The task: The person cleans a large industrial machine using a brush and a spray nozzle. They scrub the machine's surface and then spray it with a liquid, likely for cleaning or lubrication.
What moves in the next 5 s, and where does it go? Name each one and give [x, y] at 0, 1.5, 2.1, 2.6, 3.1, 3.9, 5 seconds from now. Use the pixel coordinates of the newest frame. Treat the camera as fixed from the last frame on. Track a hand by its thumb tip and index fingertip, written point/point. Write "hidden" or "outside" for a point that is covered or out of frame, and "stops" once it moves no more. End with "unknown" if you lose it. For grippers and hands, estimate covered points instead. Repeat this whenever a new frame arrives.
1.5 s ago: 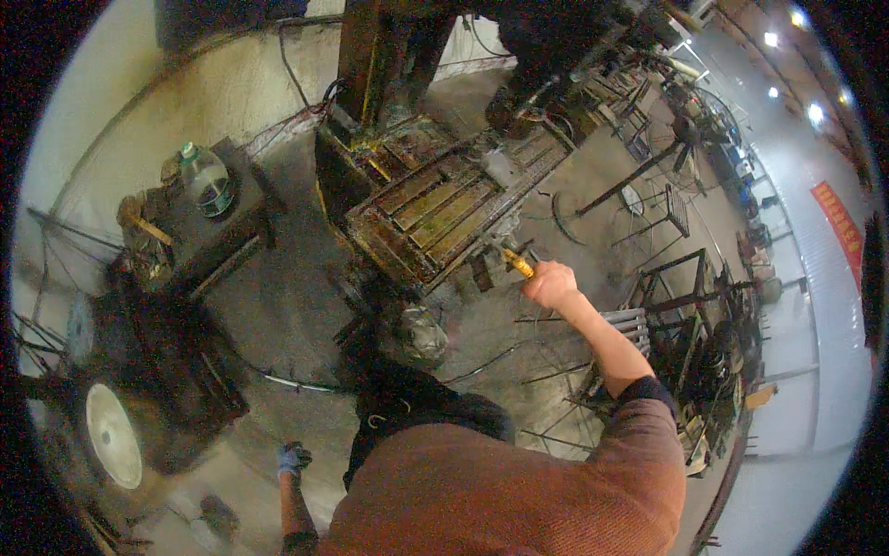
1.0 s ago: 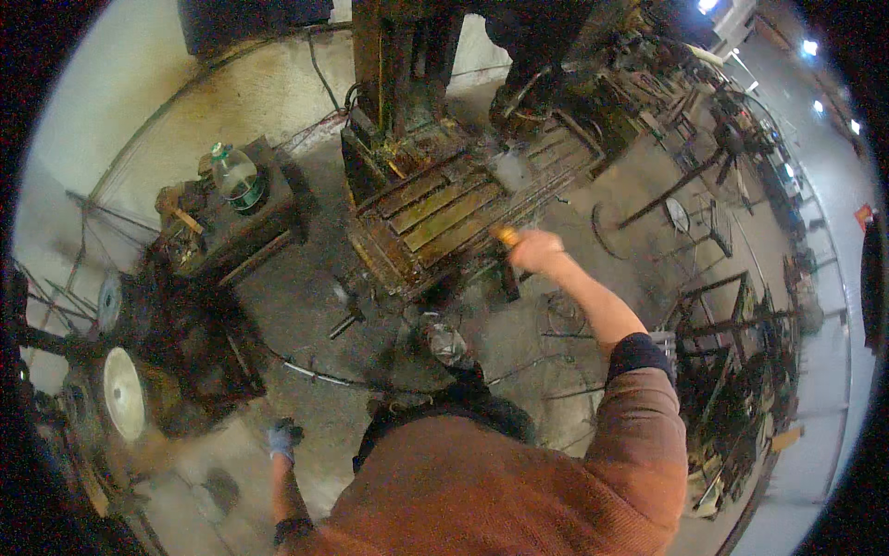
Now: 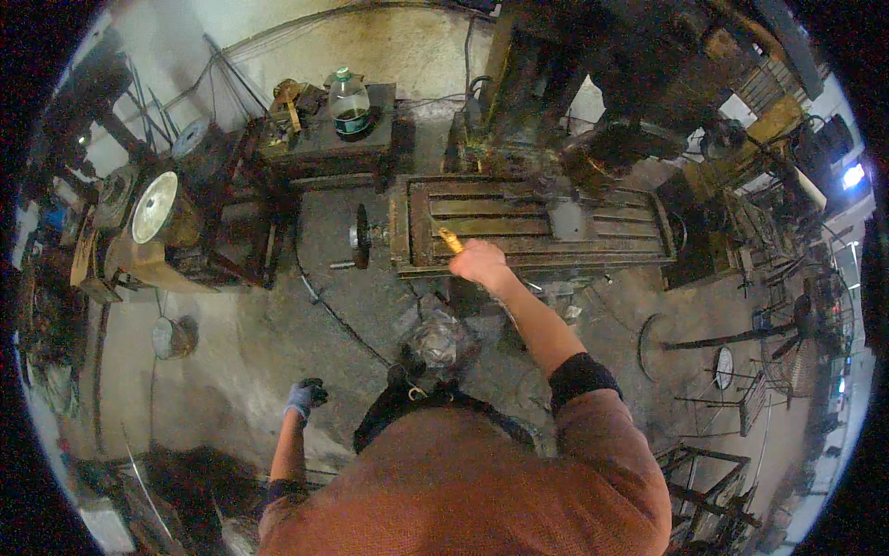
yellow air blow gun with hose: [451, 240] [485, 295] [674, 267] [611, 262] [634, 280] [661, 249] [622, 198]
left hand: [320, 387]/[322, 381] [310, 362]/[312, 360] [366, 359]/[364, 351] [382, 367]/[384, 360] [368, 375]/[368, 367] [415, 372]/[415, 365] [414, 461]/[415, 456]
right hand: [458, 262]/[469, 258] [490, 318]/[501, 315] [670, 275]/[672, 279] [611, 282]/[611, 280] [625, 296]/[629, 299] [665, 266]/[665, 267] [632, 213]/[630, 211]

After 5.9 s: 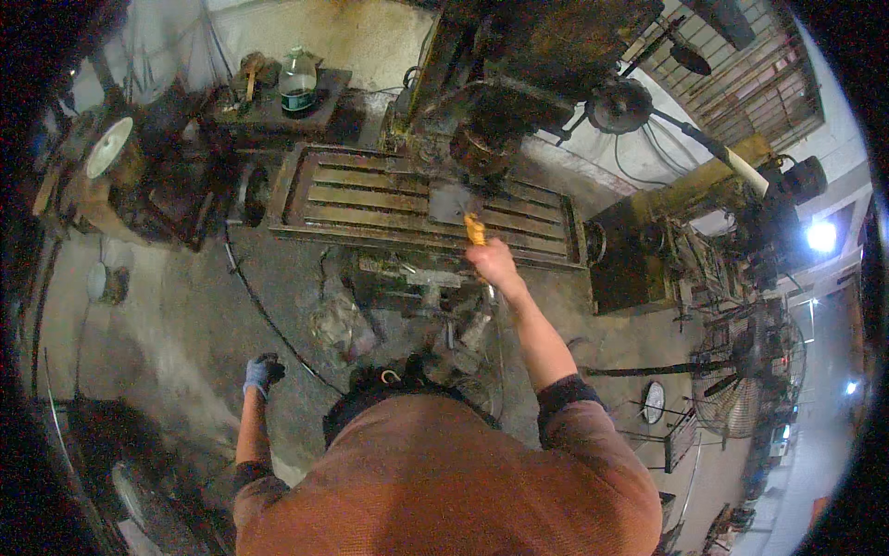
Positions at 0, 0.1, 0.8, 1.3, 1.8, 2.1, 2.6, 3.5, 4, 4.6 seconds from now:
yellow air blow gun with hose: [475, 229] [488, 216] [494, 202] [494, 201] [495, 200] [498, 210] [460, 202] [472, 195] [440, 196] [519, 227]
left hand: [274, 360]/[277, 356] [266, 346]/[270, 341] [262, 377]/[264, 370] [281, 374]/[283, 369] [277, 372]/[280, 368] [281, 367]/[281, 360] [286, 345]/[287, 338] [285, 367]/[285, 362] [287, 380]/[288, 375] [273, 393]/[277, 391]
right hand: [478, 256]/[480, 260] [481, 245]/[485, 248] [488, 220]/[486, 229] [489, 217]/[488, 225] [492, 220]/[495, 229] [495, 233]/[496, 239] [459, 221]/[464, 229] [467, 221]/[468, 220] [450, 224]/[453, 224] [514, 250]/[516, 252]

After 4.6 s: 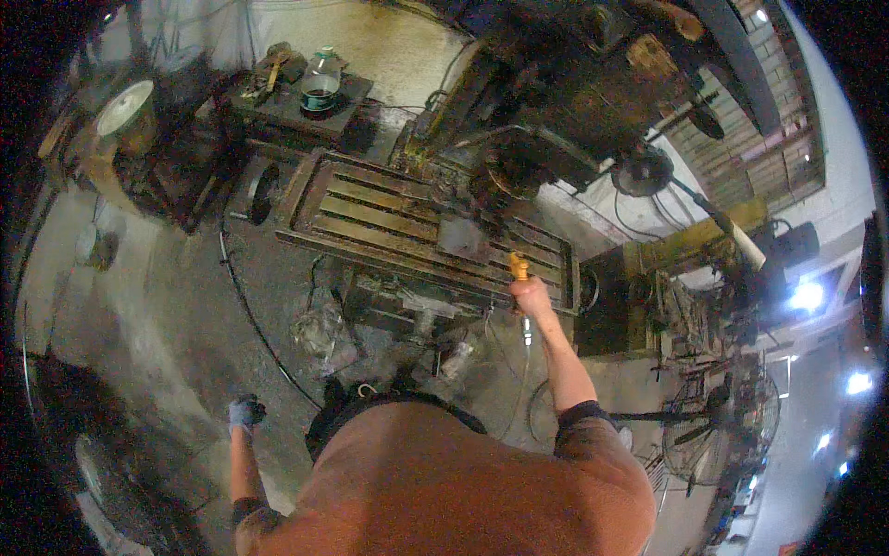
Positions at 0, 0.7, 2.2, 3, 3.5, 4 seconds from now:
yellow air blow gun with hose: [518, 267] [500, 286] [351, 203] [386, 204] [449, 224] [475, 248]
left hand: [251, 396]/[255, 394] [263, 379]/[266, 376] [232, 418]/[232, 410] [238, 421]/[239, 416] [238, 430]/[241, 427] [254, 441]/[254, 435]
right hand: [511, 289]/[512, 291] [502, 309]/[508, 309] [370, 221]/[377, 223] [398, 213]/[396, 215] [452, 231]/[453, 238] [485, 263]/[486, 264]

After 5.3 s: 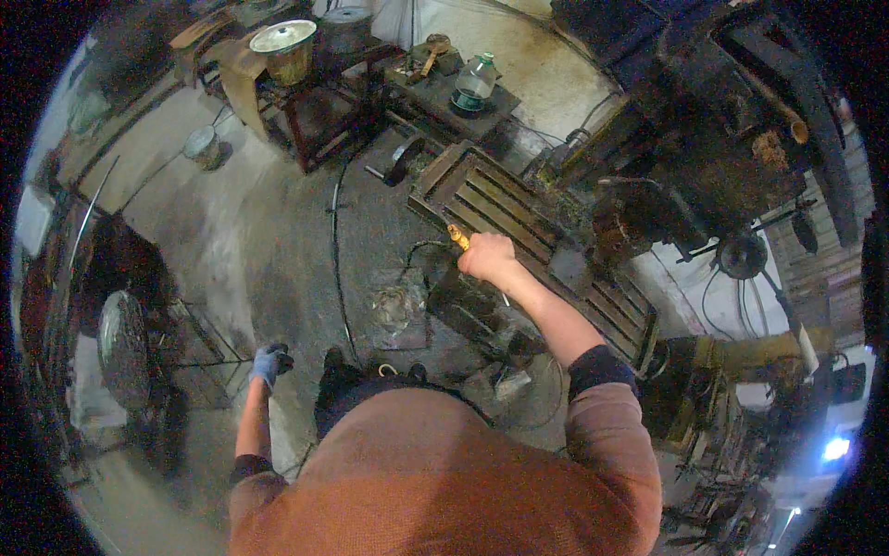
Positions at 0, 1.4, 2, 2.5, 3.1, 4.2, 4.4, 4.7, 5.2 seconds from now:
yellow air blow gun with hose: [458, 238] [557, 358] [639, 392] [661, 329] [645, 304] [627, 397] [657, 374] [643, 396] [599, 400]
left hand: [288, 347]/[291, 341] [261, 304]/[261, 299] [321, 324]/[319, 317] [358, 299]/[362, 298] [355, 311]/[359, 312] [366, 335]/[370, 330] [390, 332]/[393, 329] [377, 335]/[379, 335] [382, 328]/[385, 324]
right hand: [475, 262]/[485, 255] [543, 361]/[554, 366] [634, 398]/[636, 404] [656, 341]/[657, 344] [640, 315]/[639, 316] [623, 403]/[630, 403] [647, 384]/[651, 387] [639, 401]/[642, 405] [591, 412]/[593, 409]

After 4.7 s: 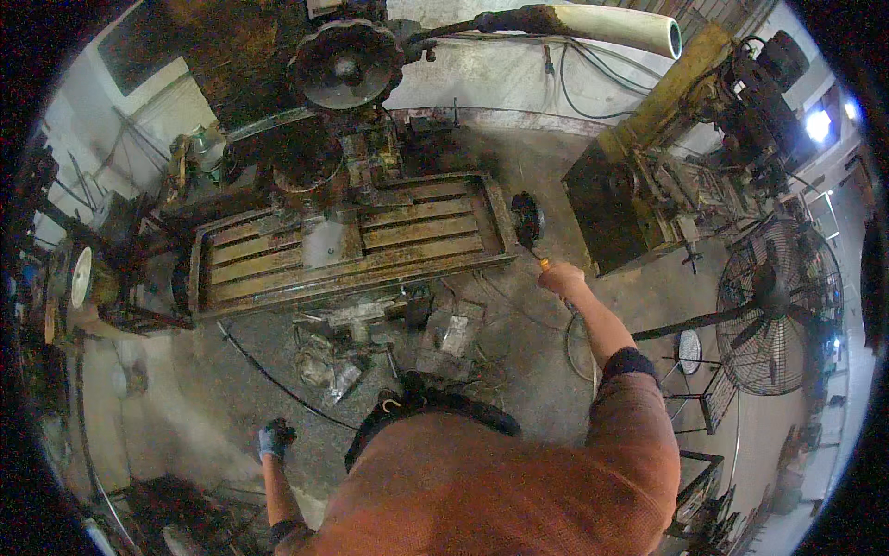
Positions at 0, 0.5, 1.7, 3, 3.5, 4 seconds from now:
yellow air blow gun with hose: [545, 264] [493, 314] [432, 375] hidden hidden hidden
left hand: [280, 421]/[284, 418] [278, 412]/[280, 407] [300, 389]/[306, 380] [423, 327]/[426, 322] [438, 311]/[443, 303] [460, 310]/[461, 301]
right hand: [543, 274]/[554, 272] [492, 333]/[496, 326] [453, 397]/[460, 385] [755, 150]/[763, 157] unknown

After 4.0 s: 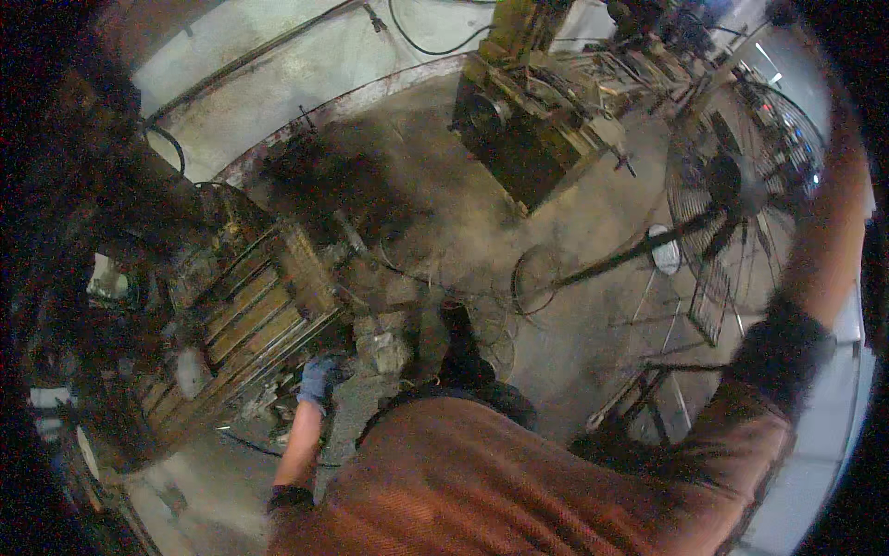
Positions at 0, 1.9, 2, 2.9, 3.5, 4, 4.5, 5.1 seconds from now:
long metal vernier caliper: hidden hidden hidden [555, 91] [577, 101] [627, 87] [524, 52] [475, 63]
left hand: [332, 373]/[331, 362] [350, 354]/[356, 351] [353, 358]/[359, 356] [411, 353]/[406, 355] [424, 320]/[423, 325] [401, 337]/[400, 340] [380, 372]/[382, 379] [383, 400]/[379, 401]
right hand: outside [528, 242]/[529, 243] [532, 249]/[534, 248] [592, 107]/[592, 96] [610, 114]/[613, 114] [646, 104]/[650, 104] [534, 82]/[535, 92] [505, 89]/[497, 92]

